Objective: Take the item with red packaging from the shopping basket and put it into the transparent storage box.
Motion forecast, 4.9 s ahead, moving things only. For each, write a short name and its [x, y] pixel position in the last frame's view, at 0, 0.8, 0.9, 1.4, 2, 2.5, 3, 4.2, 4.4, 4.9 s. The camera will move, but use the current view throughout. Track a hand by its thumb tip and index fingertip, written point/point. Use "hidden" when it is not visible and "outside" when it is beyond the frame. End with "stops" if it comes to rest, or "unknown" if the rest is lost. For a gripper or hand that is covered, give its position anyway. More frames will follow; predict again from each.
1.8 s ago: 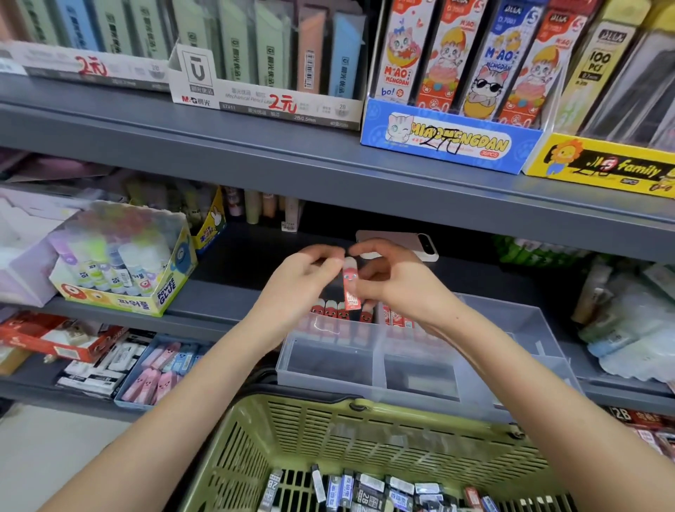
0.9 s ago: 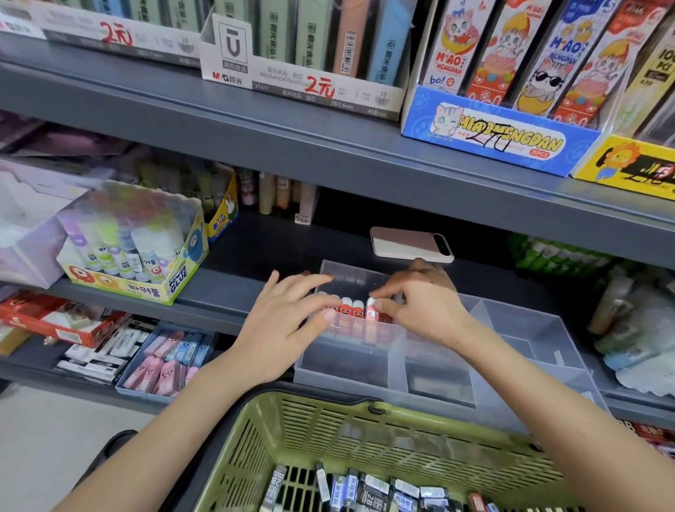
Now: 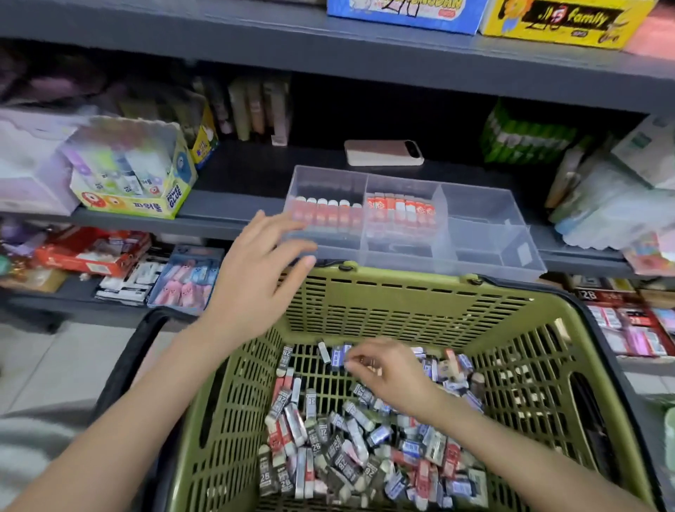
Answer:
red-sleeved white eraser: [278, 386] [278, 386] [271, 399] [293, 379] [276, 326] [258, 318] [262, 316] [273, 315] [271, 314] [259, 255]
red-sleeved white eraser: hidden hidden hidden [269, 448] [269, 448] [269, 448] [269, 448] [270, 351] [269, 350] [259, 288]
red-sleeved white eraser: hidden hidden hidden hidden hidden hidden hidden hidden [304, 422] [355, 257]
red-sleeved white eraser: hidden hidden hidden hidden hidden hidden hidden [254, 294] [254, 292] [236, 234]
left hand: [308, 255]/[308, 254] [253, 302]/[252, 288] [256, 303]/[254, 288] [265, 311]/[262, 304] [280, 289]/[306, 307] [256, 279]/[285, 294] [261, 278]/[287, 292] [290, 306]/[282, 286] [288, 306]/[281, 286] [275, 225]/[259, 223]
right hand: [342, 361]/[340, 355] [271, 398]/[278, 389] [273, 398]/[276, 392] [297, 378]/[293, 362] [290, 430]/[282, 428] [324, 411]/[325, 406] [290, 432]/[289, 408] [290, 417]/[321, 413] [294, 400]/[304, 420] [355, 239]/[362, 232]

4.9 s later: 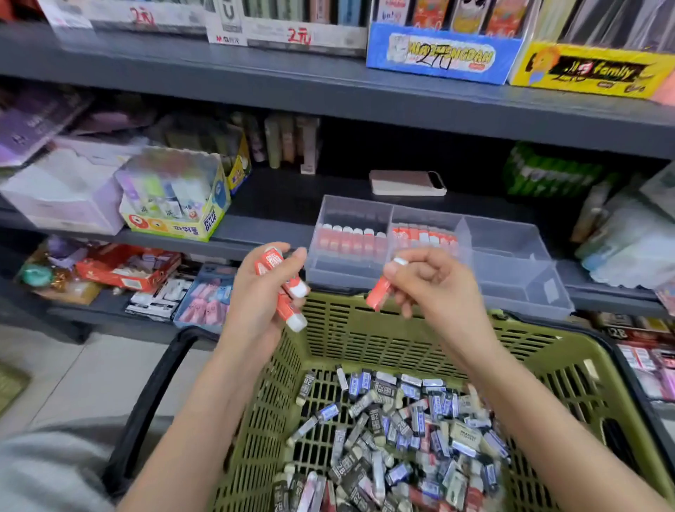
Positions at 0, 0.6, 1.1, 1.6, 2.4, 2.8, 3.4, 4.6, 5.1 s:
red-sleeved white eraser: [290, 281] [289, 212] [287, 218] [326, 186] [338, 231] [336, 226] stops
red-sleeved white eraser: [289, 312] [293, 230] [293, 241] [298, 240] [301, 236] [302, 237] [306, 236] [352, 230] [347, 226]
red-sleeved white eraser: [383, 287] [333, 233] [324, 228] stops
red-sleeved white eraser: hidden hidden hidden hidden hidden hidden hidden [283, 201] [303, 197]
red-sleeved white eraser: [270, 260] [269, 202] hidden hidden hidden hidden hidden [296, 228] [288, 212]
left hand: [307, 253]/[291, 250] [288, 182]/[282, 204] [264, 181]/[287, 197] [272, 178]/[288, 194] [269, 181]/[286, 192] [267, 184]/[283, 192] [269, 182]/[285, 189] [293, 199]/[298, 191] [309, 196]/[311, 190]
right hand: [383, 269]/[390, 264] [324, 214]/[338, 221] [316, 196]/[326, 213] [333, 188]/[339, 189] [340, 219]/[348, 233] [352, 213]/[345, 216] [326, 203]/[324, 209] [356, 217]/[348, 218] [315, 188]/[311, 190]

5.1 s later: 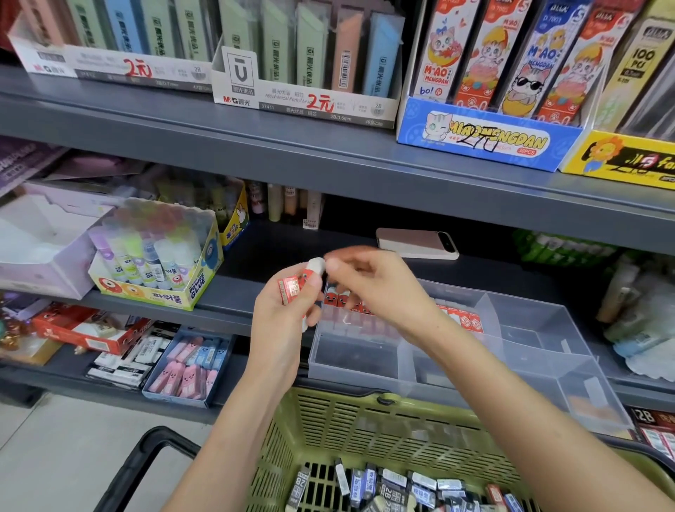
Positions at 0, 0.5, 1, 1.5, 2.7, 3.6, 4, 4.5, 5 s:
red-sleeved white eraser: [310, 272] [380, 305] [370, 304] hidden [367, 308] stops
red-sleeved white eraser: [291, 290] [303, 307] [310, 282] [333, 285] [382, 304] [381, 309] stops
left hand: [318, 273]/[319, 264] [299, 272]/[315, 270] [311, 267]/[314, 254] [347, 294]/[343, 271] [344, 301]/[343, 278] [339, 303]/[339, 283] [350, 428]/[352, 419] outside outside
right hand: [325, 263]/[320, 264] [373, 290]/[383, 288] [372, 283]/[363, 281] [344, 279]/[337, 267] [381, 292]/[381, 288] [390, 292]/[386, 280] outside/[447, 508] outside/[440, 508] outside

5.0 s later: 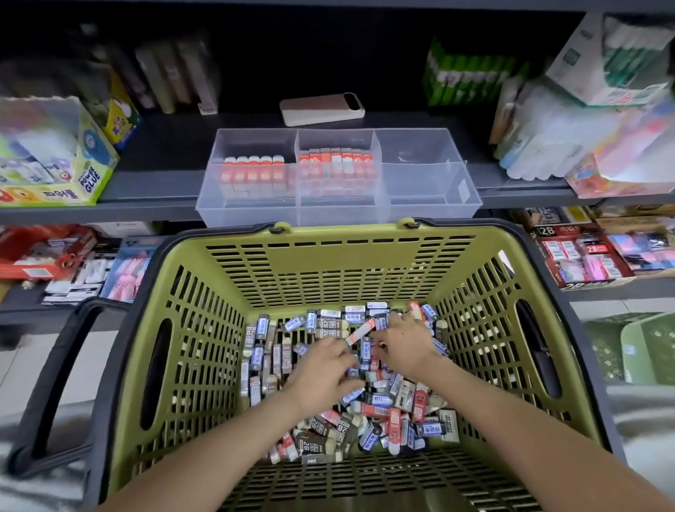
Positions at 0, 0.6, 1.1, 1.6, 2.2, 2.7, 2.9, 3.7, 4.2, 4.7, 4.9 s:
red-wrapped eraser: [360, 333] [331, 347] [320, 355] [320, 356] [317, 352] [317, 358] [305, 348] [243, 210] [234, 169] [237, 176] [235, 175]
red-wrapped eraser: hidden [361, 342] [342, 341] [321, 340] [320, 347] [323, 356] [309, 348] [237, 198] [226, 150] [230, 158] [226, 155]
red-wrapped eraser: [416, 311] [416, 311] [416, 311] [416, 311] [411, 312] [333, 354] [318, 347] [250, 192] [233, 138] [239, 146] [234, 142]
red-wrapped eraser: [371, 410] [371, 410] [371, 410] [371, 410] [371, 410] [371, 410] [373, 411] [360, 137] [306, 153] hidden hidden
left hand: [368, 382]/[359, 361] [326, 326]/[329, 326] [336, 324]/[339, 325] [343, 330]/[339, 332] [341, 326]/[339, 324] [349, 339]/[343, 333] [337, 334]/[332, 326] [260, 146]/[249, 157] [220, 91]/[230, 124] [217, 96]/[233, 129] [210, 93]/[233, 125]
right hand: [370, 344]/[371, 331] [361, 327]/[365, 319] [354, 322]/[350, 315] [319, 346]/[323, 347] [411, 320]/[408, 318] [361, 370]/[352, 352] [352, 403]/[354, 384] [370, 112]/[376, 114] [298, 136]/[309, 138] [248, 131]/[257, 141] [230, 160]/[242, 146]

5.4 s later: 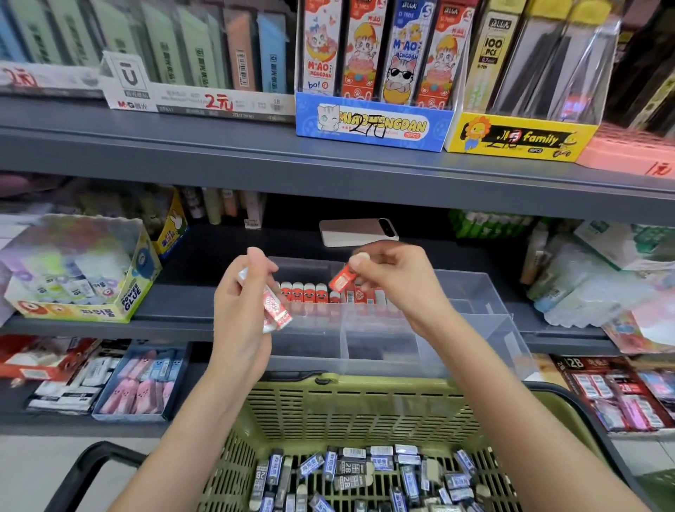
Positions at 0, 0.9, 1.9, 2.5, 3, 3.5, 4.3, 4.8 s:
red-wrapped eraser: [271, 311] [252, 306] [269, 298] [262, 304] [276, 301] [288, 291] [397, 265] [385, 290]
red-wrapped eraser: [276, 308] [257, 303] [278, 290] [293, 280] [385, 269] [371, 290] stops
red-wrapped eraser: [345, 277] hidden [359, 290] stops
left hand: [256, 246]/[275, 271] [225, 246]/[249, 276] [271, 275]/[282, 260] [299, 279]/[294, 257] [277, 277]/[283, 245] [297, 281]/[296, 264] [320, 289]/[328, 278] [347, 326]/[338, 322]
right hand: [352, 260]/[352, 261] [320, 268]/[324, 270] [365, 287]/[386, 293] [305, 290]/[305, 294] [380, 269]/[401, 294] [369, 288]/[386, 304] [387, 264]/[396, 283] [371, 280]/[394, 298]

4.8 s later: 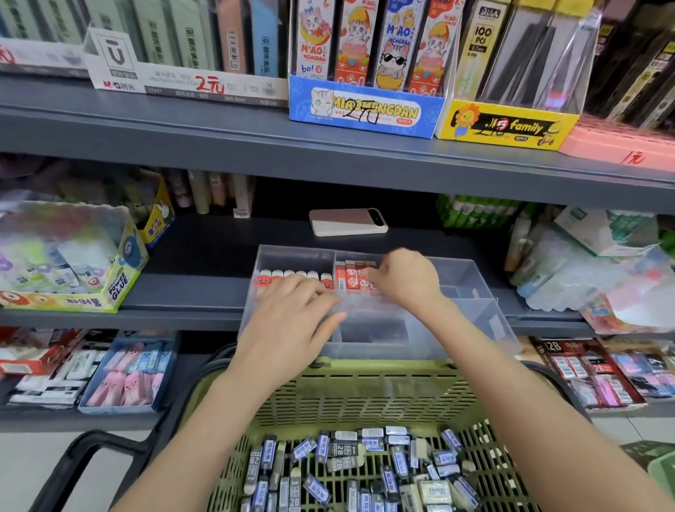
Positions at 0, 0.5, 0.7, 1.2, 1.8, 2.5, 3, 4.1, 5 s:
red-wrapped eraser: hidden outside outside outside outside outside outside [350, 507] outside
red-wrapped eraser: hidden outside outside outside outside outside [347, 506] [362, 505] outside
pinkish-red wrapped eraser: hidden outside outside outside outside outside outside [341, 495] outside
left hand: [340, 311]/[330, 308] [353, 368]/[349, 359] [398, 511]/[389, 489] outside outside [391, 467]/[421, 500] [393, 510]/[380, 511] [382, 494]/[373, 480] outside
right hand: [362, 267]/[385, 284] [420, 426]/[420, 422] outside outside outside outside/[376, 508] outside outside outside/[310, 505]

